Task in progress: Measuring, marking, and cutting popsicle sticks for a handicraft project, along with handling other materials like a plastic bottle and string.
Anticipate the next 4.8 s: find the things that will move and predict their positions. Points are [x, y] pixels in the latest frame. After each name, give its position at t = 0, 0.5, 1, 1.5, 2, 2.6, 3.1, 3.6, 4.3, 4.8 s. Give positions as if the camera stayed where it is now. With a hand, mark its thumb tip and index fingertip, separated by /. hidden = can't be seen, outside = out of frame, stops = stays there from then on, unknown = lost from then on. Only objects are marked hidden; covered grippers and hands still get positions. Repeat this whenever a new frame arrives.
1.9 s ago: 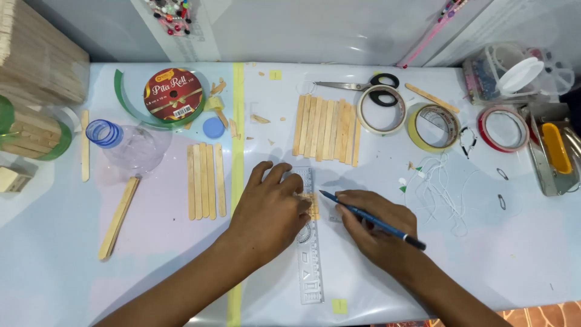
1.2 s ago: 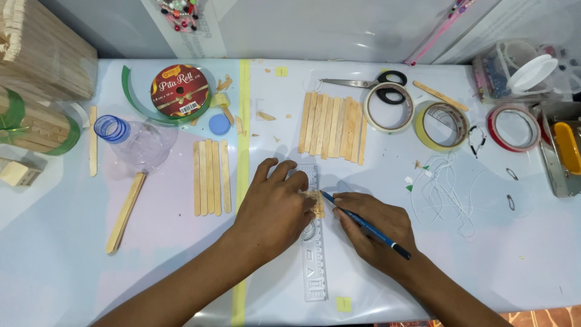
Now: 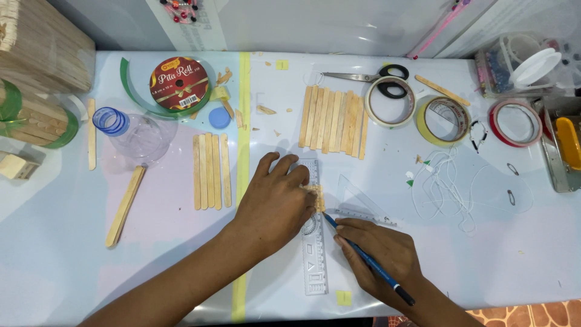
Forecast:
blue pencil: [368, 258] [364, 227] [363, 245] [366, 262] [368, 233] [363, 247] [366, 264] [458, 188] [426, 187] [426, 187]
clear straight ruler: [314, 227] [313, 227] [314, 227] [314, 227] [314, 227] [313, 227] [314, 227] [313, 227] [311, 228] [329, 219]
wooden popsicle stick: [314, 189] [314, 189] [314, 189] [314, 189] [314, 189] [314, 189] [314, 189] [314, 189] [293, 189] [302, 190]
wooden popsicle stick: [319, 195] [318, 196] [318, 196] [318, 195] [320, 196] [318, 195] [320, 195] [319, 196] [293, 197] [305, 197]
wooden popsicle stick: [319, 203] [318, 203] [318, 203] [318, 203] [320, 203] [318, 202] [320, 202] [319, 203] [293, 204] [309, 203]
wooden popsicle stick: [319, 209] [318, 209] [318, 209] [318, 209] [319, 209] [318, 210] [320, 209] [319, 209] [293, 211] [306, 210]
left hand: [313, 202]/[305, 203] [312, 206]/[307, 200] [312, 203]/[307, 202] [312, 205]/[303, 205] [313, 206]/[306, 202] [313, 204]/[304, 203] [313, 204]/[304, 203] [310, 205]/[306, 203] [275, 185]/[281, 172] [287, 209]/[291, 211]
right hand: [337, 238]/[338, 232] [338, 212]/[335, 203] [334, 226]/[333, 220] [337, 240]/[336, 233] [342, 216]/[337, 208] [334, 228]/[333, 220] [337, 243]/[335, 235] [418, 195]/[417, 193] [361, 219]/[378, 205] [312, 259]/[321, 236]

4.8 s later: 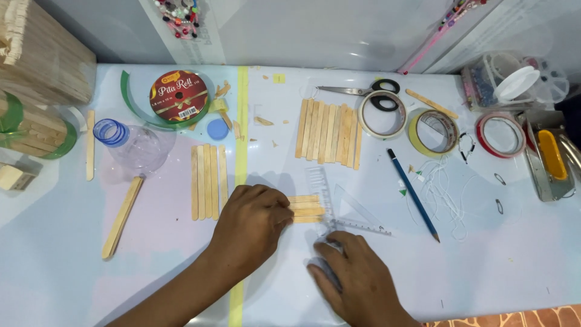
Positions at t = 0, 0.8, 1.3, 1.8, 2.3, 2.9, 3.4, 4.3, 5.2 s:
clear straight ruler: [327, 227] [386, 221] [376, 245] stops
clear triangular set square: [352, 214] [356, 213] [364, 212] stops
black-handled scissors: [362, 92] [362, 92] [367, 89] [371, 98] [388, 77] [329, 184] [299, 188] stops
white tape roll: [383, 114] [383, 114] [383, 114] [378, 134] stops
wooden popsicle stick: [300, 199] [297, 198] [300, 199] [301, 188] [307, 190] [280, 161] [281, 171] [284, 171] [286, 177]
wooden popsicle stick: [302, 205] [301, 205] [304, 207] [284, 208] stops
wooden popsicle stick: [306, 212] [305, 212] [304, 215] [285, 216] stops
wooden popsicle stick: [303, 219] [302, 220] [301, 222] [285, 223] stops
wooden popsicle stick: [358, 141] [375, 138] [365, 160] stops
left hand: [284, 218]/[289, 220] [281, 211]/[280, 221] [286, 213]/[287, 212] [284, 199]/[288, 191] [293, 188]/[297, 195] [275, 165]/[285, 165] [282, 173]/[289, 176] [286, 173]/[291, 176] [287, 179]/[291, 184]
right hand: [310, 267]/[319, 244] [349, 216]/[343, 205] [402, 88]/[388, 82] [392, 109]/[391, 101] [403, 98]/[407, 84] [338, 221]/[333, 201] [314, 223]/[313, 214] [313, 221]/[315, 214] [315, 222]/[321, 214]

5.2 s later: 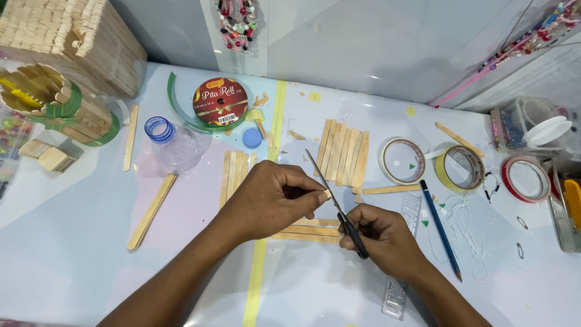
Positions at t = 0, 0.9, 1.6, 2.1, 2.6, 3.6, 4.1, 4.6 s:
black-handled scissors: [338, 206] [410, 176] [409, 175] [412, 175] [407, 177] [347, 206] stops
wooden popsicle stick: [324, 194] [322, 160] [345, 123] hidden hidden hidden hidden hidden
wooden popsicle stick: [310, 223] [310, 223] [310, 223] [344, 225] [343, 222] [338, 188] [336, 190] [327, 194]
left hand: [324, 197]/[326, 202] [319, 158]/[327, 155] [333, 167]/[345, 167] [331, 231]/[328, 220] [324, 224]/[328, 219] [334, 191]/[335, 187] [332, 193]/[332, 190] [331, 194]/[334, 192]
right hand: [340, 241]/[346, 234] [410, 201]/[393, 198] [408, 200]/[396, 198] [412, 198]/[399, 198] [407, 201]/[392, 199] [348, 235]/[347, 229] stops

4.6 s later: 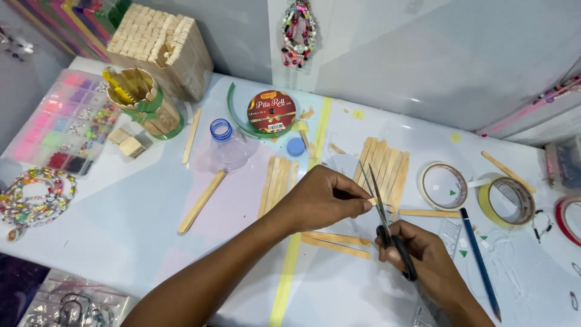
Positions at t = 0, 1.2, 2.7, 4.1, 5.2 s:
black-handled scissors: [383, 220] [380, 223] [398, 216] [472, 202] [392, 226]
wooden popsicle stick: [337, 238] [337, 238] [337, 238] [367, 243] [356, 215]
left hand: [370, 205]/[372, 204] [370, 208]/[370, 208] [367, 203]/[367, 201] [353, 241]/[355, 238] [379, 205]/[379, 204]
right hand: [384, 249]/[383, 247] [379, 252]/[379, 247] [394, 251]/[397, 241] [472, 227]/[448, 220] [393, 257]/[393, 249]

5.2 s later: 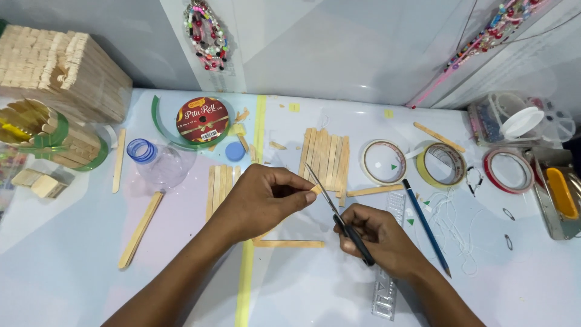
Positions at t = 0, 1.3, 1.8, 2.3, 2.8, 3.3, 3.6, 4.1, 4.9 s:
black-handled scissors: [335, 212] [332, 214] [332, 214] [332, 213] [331, 212] [364, 193] [396, 178] [395, 181] [352, 196]
wooden popsicle stick: [292, 211] [286, 219] [285, 220] [284, 218] [284, 219] [312, 186] [325, 169] hidden hidden
wooden popsicle stick: [289, 243] [289, 243] [289, 243] [289, 243] [289, 243] [289, 243] [289, 243] [322, 244] [321, 192]
left hand: [313, 196]/[316, 194] [314, 202]/[315, 198] [313, 202]/[315, 199] [312, 200]/[312, 198] [312, 201]/[313, 200] [308, 186]/[313, 185] [311, 168]/[332, 171] [314, 239]/[311, 231] [316, 198]/[320, 201]
right hand: [339, 242]/[340, 234] [337, 245]/[341, 238] [337, 246]/[342, 239] [338, 245]/[342, 239] [337, 245]/[343, 241] [362, 227]/[361, 221] [396, 205]/[382, 203] [396, 203]/[385, 202] [356, 229]/[357, 222]

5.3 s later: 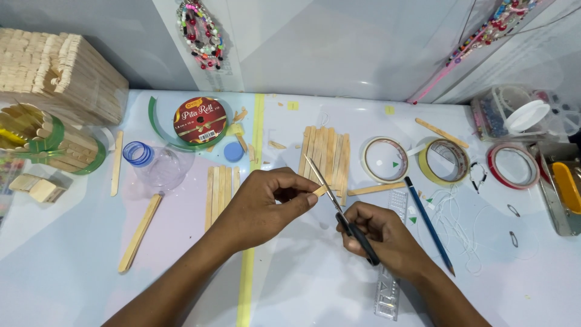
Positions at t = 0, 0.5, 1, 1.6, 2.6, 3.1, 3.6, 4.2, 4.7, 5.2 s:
black-handled scissors: [338, 208] [337, 211] [335, 210] [333, 209] [344, 200] [318, 265] [307, 260] [315, 271] [306, 275] [306, 275]
clear plastic bottle top with blue neck: [155, 167] [155, 167] [155, 167] [155, 167] [155, 167] [155, 167] [155, 167] [144, 158] [275, 194] [310, 209]
wooden popsicle stick: [319, 192] [319, 194] [318, 194] [315, 194] [299, 176] [329, 151] hidden hidden hidden hidden
left hand: [314, 197]/[321, 194] [316, 200]/[320, 199] [315, 200]/[319, 197] [313, 199]/[317, 196] [297, 182]/[301, 178] [314, 161]/[320, 174] [272, 128]/[325, 118] [155, 156]/[148, 133] [269, 217]/[252, 198] [317, 249]/[303, 174]
right hand: [342, 241]/[342, 234] [340, 241]/[344, 235] [339, 242]/[345, 237] [339, 243]/[345, 237] [347, 238]/[353, 228] [339, 272]/[330, 250] [333, 263]/[324, 242] [341, 269]/[341, 253] [322, 222]/[329, 150] [312, 234]/[319, 181]

